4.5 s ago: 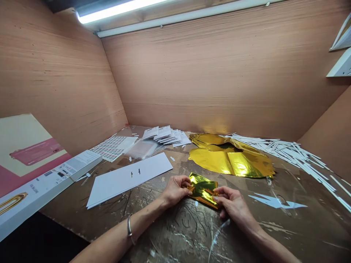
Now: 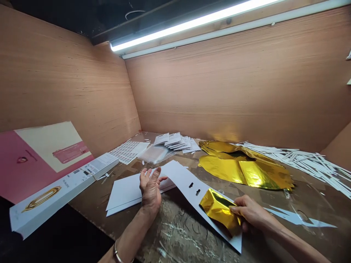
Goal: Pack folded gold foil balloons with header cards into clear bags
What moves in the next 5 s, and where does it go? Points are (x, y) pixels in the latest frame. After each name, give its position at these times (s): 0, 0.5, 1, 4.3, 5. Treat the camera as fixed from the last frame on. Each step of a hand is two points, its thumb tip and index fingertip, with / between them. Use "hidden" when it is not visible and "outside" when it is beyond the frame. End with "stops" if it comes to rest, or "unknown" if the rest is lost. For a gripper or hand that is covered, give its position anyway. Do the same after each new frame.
white printed header card: (195, 192) (189, 198) (194, 202) (230, 183) (228, 193)
clear plastic bag: hidden hidden hidden (200, 193) (206, 205)
left hand: (161, 169)/(150, 167) (159, 171)/(155, 174) (182, 186)/(185, 181) (190, 184)/(193, 190) (192, 201)/(188, 203)
right hand: (229, 207)/(233, 214) (229, 207)/(235, 213) (228, 209)/(234, 215) (235, 180)/(236, 184) (234, 187)/(238, 194)

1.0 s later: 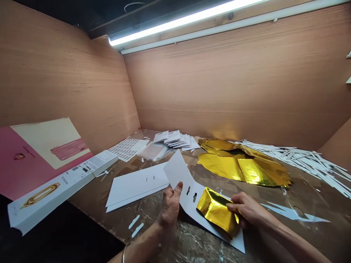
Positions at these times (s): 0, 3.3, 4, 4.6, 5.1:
white printed header card: (193, 199) (229, 181) (227, 190) (217, 226) (216, 211)
clear plastic bag: hidden (200, 190) (205, 202) (205, 194) (202, 190)
left hand: (182, 183)/(184, 178) (189, 182)/(193, 187) (191, 198)/(188, 200) (191, 179)/(190, 184) (185, 180)/(188, 191)
right hand: (226, 205)/(232, 212) (234, 177)/(235, 182) (232, 184)/(236, 191) (235, 228)/(234, 230) (224, 201)/(223, 207)

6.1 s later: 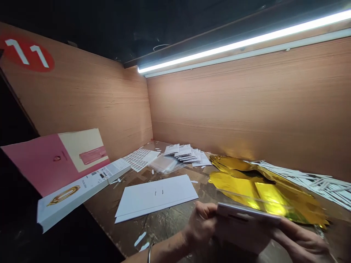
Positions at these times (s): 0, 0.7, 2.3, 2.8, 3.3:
white printed header card: (246, 223) (238, 221) (223, 201) (223, 199) (227, 192)
clear plastic bag: (245, 223) (238, 224) (225, 207) (224, 205) (228, 195)
left hand: (226, 218)/(234, 217) (224, 210)/(231, 209) (218, 215)/(220, 211) (218, 218)/(221, 213) (224, 202)/(228, 203)

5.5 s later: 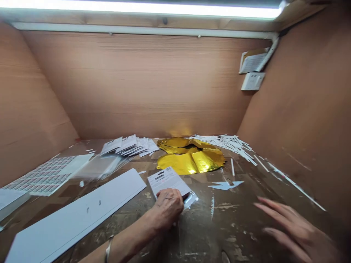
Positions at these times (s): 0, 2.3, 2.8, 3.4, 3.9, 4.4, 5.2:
white printed header card: (169, 186) (253, 201) (169, 189) (158, 186) (168, 184) stops
clear plastic bag: (172, 189) (255, 204) (169, 191) (159, 189) (170, 189) (169, 188) (170, 191)
left hand: (173, 205)/(174, 202) (252, 218)/(251, 215) (166, 204)/(169, 200) (159, 202)/(160, 198) (173, 202)/(170, 198) (179, 196)/(179, 182) (179, 197)/(179, 182)

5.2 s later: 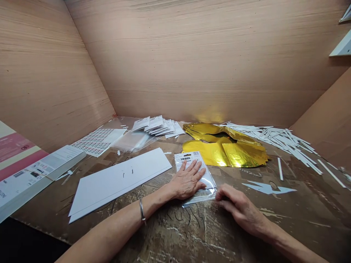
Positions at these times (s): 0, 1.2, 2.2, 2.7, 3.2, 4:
right hand: (219, 200)/(217, 203) (217, 210)/(213, 213) (201, 230)/(194, 226) (212, 195)/(208, 199) outside (211, 179)/(215, 187)

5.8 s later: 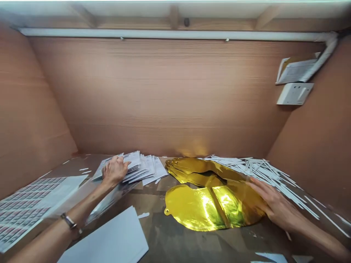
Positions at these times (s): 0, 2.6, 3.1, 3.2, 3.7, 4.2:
long gold foil balloon: (215, 205) (218, 230) (199, 259) (202, 258) outside outside
left hand: (130, 162)/(126, 164) (129, 210)/(137, 210) (130, 218)/(127, 218) (135, 220)/(130, 221) outside outside

